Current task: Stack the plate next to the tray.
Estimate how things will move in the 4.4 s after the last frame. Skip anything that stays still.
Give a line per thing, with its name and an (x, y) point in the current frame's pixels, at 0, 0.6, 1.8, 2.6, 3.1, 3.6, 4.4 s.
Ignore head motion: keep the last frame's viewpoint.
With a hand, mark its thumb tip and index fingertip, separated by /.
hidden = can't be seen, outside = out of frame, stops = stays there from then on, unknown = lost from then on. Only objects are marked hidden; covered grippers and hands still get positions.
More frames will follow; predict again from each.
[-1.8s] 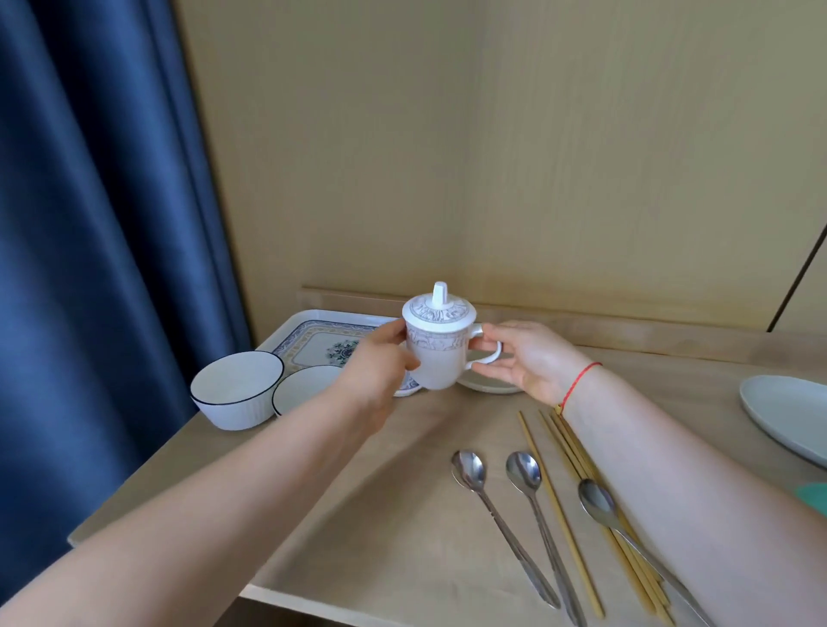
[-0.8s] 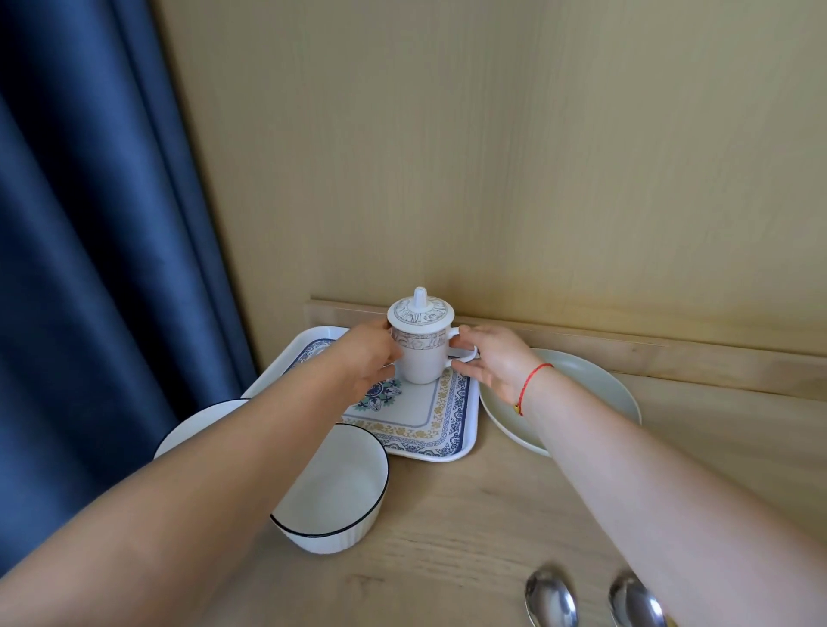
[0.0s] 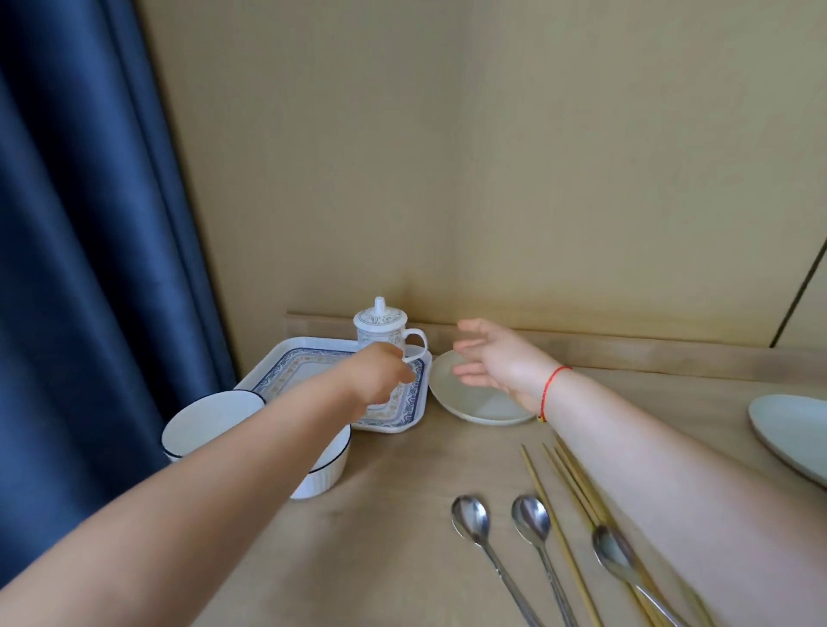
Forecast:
off-white plate: (796, 436) (796, 436) (813, 432) (576, 369) (504, 373) (495, 378) (511, 401)
left hand: (408, 377)/(405, 365) (631, 428)/(620, 414) (775, 442)/(767, 421) (530, 380)/(526, 360) (466, 388)/(461, 384) (456, 396)/(442, 399) (539, 407)/(523, 390)
right hand: (468, 349)/(458, 326) (719, 407)/(701, 387) outside (646, 402)/(640, 375) (562, 396)/(555, 380) (556, 391)/(543, 377) (612, 399)/(598, 387)

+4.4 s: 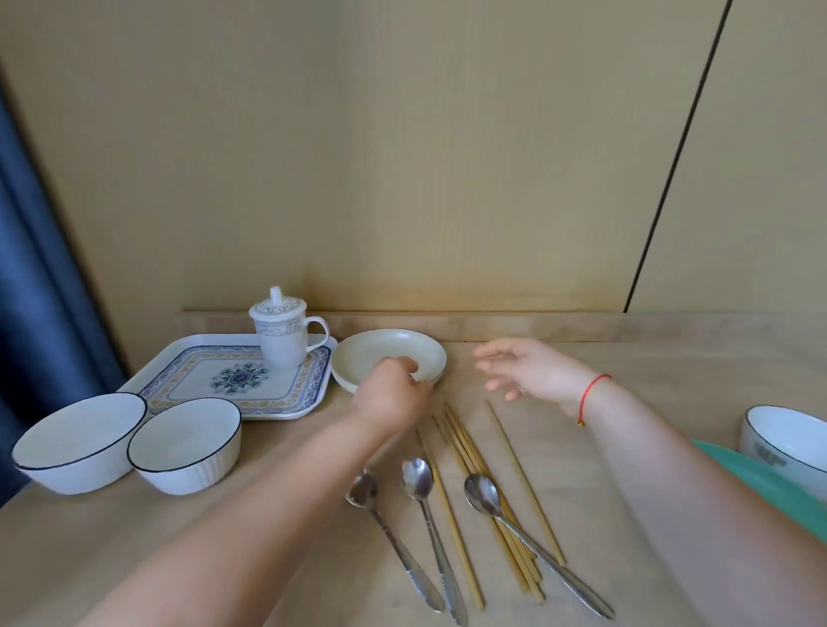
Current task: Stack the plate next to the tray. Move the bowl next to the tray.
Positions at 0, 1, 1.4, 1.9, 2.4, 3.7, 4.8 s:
green plate: (769, 486) (749, 533) (657, 453) (482, 367) (402, 346) (387, 356) (387, 357)
left hand: (424, 377)/(413, 365) (655, 527)/(648, 520) (569, 464)/(584, 439) (421, 387)/(427, 369) (349, 371)/(354, 352) (341, 373)/(347, 372) (458, 448)/(460, 427)
right hand: (481, 364)/(473, 354) outside (752, 511)/(723, 440) (549, 391)/(541, 361) (455, 359)/(455, 338) (436, 366)/(433, 362) (523, 452)/(520, 427)

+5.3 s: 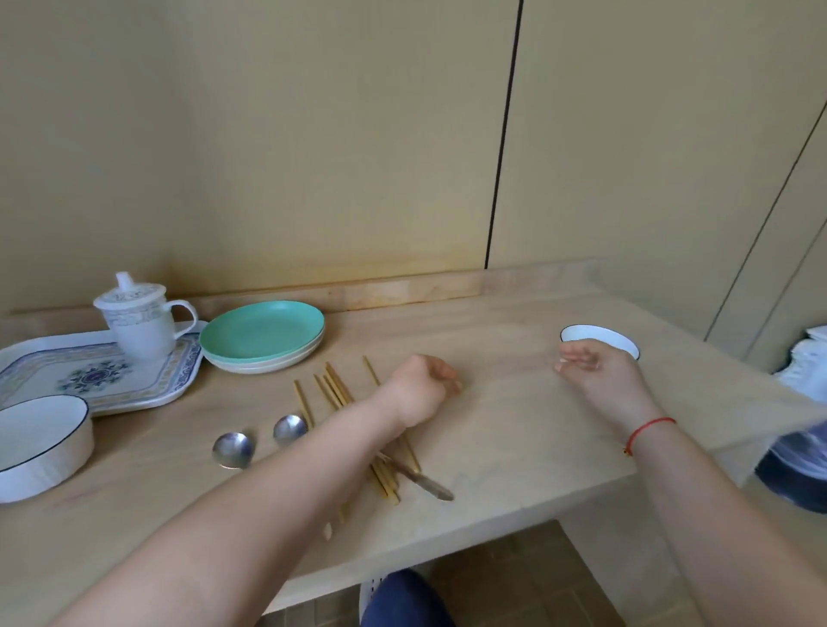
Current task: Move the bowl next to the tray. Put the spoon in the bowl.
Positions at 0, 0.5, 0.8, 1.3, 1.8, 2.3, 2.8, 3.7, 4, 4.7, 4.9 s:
small black-rimmed white bowl: (602, 343) (602, 343) (599, 353) (575, 346) (467, 325) (324, 340) (200, 385) (152, 415) stops
left hand: (452, 386)/(460, 384) (576, 372)/(573, 364) (590, 369)/(573, 345) (572, 374)/(570, 357) (449, 355)/(457, 338) (297, 374)/(308, 342) (166, 420)/(179, 398) (110, 476)/(132, 425) (110, 487)/(132, 442) (304, 503)/(316, 464) (328, 520)/(326, 469)
right hand: (555, 366)/(556, 351) (639, 353)/(641, 336) (613, 353)/(616, 353) (587, 349)/(595, 343) (476, 324)/(491, 321) (337, 342)/(351, 338) (164, 403)/(225, 376) (105, 465)/(189, 394) (109, 460)/(193, 390) (381, 445)/(370, 442) (410, 461)/(417, 465)

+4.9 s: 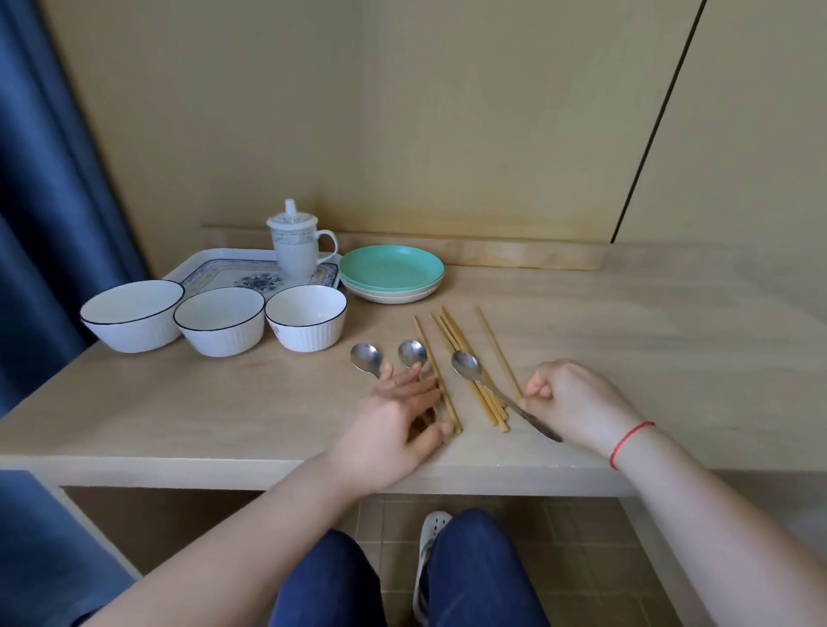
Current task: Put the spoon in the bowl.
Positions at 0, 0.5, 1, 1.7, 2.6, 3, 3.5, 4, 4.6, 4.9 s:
metal spoon: (376, 370) (376, 370) (376, 370) (376, 370) (376, 370) (376, 370) (376, 370) (376, 370) (374, 408) (369, 410)
metal spoon: (420, 371) (427, 389) (424, 385) hidden (300, 311) (300, 318) (298, 320) (304, 318) hidden hidden
metal spoon: (500, 394) (490, 388) (480, 376) (412, 264) (313, 297) (303, 312) (303, 313) (306, 315) hidden hidden
left hand: (450, 423)/(445, 386) (466, 458)/(446, 402) (451, 431)/(445, 416) (306, 279)/(308, 280) (297, 328)/(298, 321) (298, 331)/(297, 314) (294, 328)/(280, 309) (381, 408)/(392, 387) (358, 414)/(385, 392) (346, 388)/(371, 355)
right hand: (523, 397)/(529, 403) (515, 412)/(534, 416) (504, 370)/(498, 371) (431, 259)/(421, 259) (306, 272)/(321, 298) (293, 289)/(319, 317) (296, 291)/(307, 317) (404, 367)/(390, 352) (383, 468)/(371, 395) (371, 467)/(354, 392)

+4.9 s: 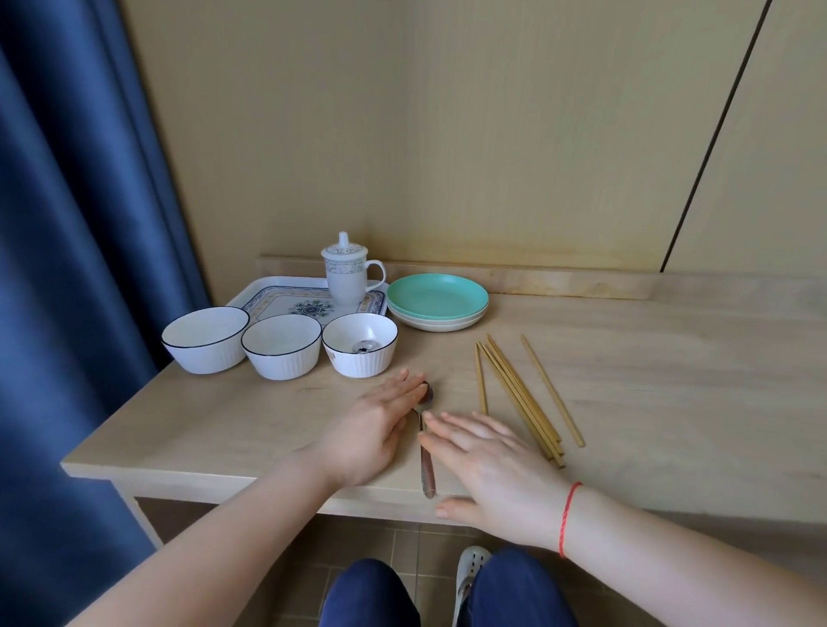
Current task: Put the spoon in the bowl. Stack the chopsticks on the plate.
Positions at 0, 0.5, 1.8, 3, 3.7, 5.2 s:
metal spoon: (424, 438) (421, 416) (359, 346) stops
wooden chopstick: (482, 390) (482, 390) (482, 390) (482, 390) (490, 399) (437, 303)
wooden chopstick: (552, 390) (552, 390) (552, 390) (552, 390) (556, 388) (458, 309)
left hand: (400, 415)/(423, 384) (409, 410)/(426, 383) (357, 360)/(363, 351) (499, 409)/(472, 418) (488, 410)/(472, 413) (434, 318)/(445, 318)
right hand: (428, 497)/(411, 421) (421, 449)/(418, 437) (359, 326)/(361, 336) (560, 382)/(573, 391) (556, 393)/(577, 404) (461, 317)/(460, 327)

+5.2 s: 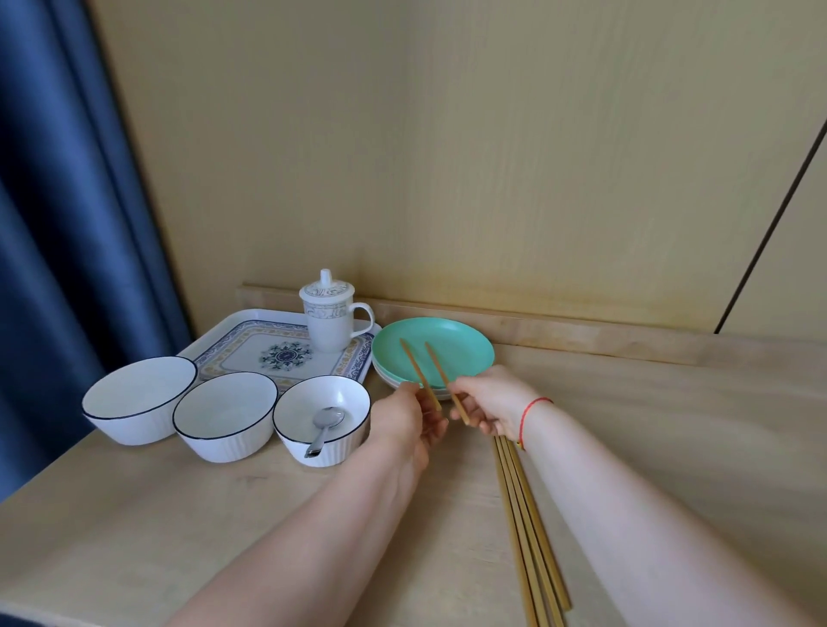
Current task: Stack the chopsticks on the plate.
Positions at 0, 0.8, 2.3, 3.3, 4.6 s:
wooden chopstick: (448, 383) (431, 387) (431, 387) (431, 387) hidden
wooden chopstick: (514, 537) (514, 537) (504, 536) (419, 375) (420, 399)
wooden chopstick: (539, 524) (539, 524) (556, 519) (521, 404) (451, 398)
left hand: (418, 390)/(431, 393) (445, 443)/(452, 451) (508, 528)/(488, 533) (414, 369)/(403, 392) (443, 349)/(420, 368)
right hand: (454, 390)/(452, 400) (499, 401)/(496, 404) (545, 517)/(569, 539) (528, 423)/(539, 453) (492, 404)/(493, 411)

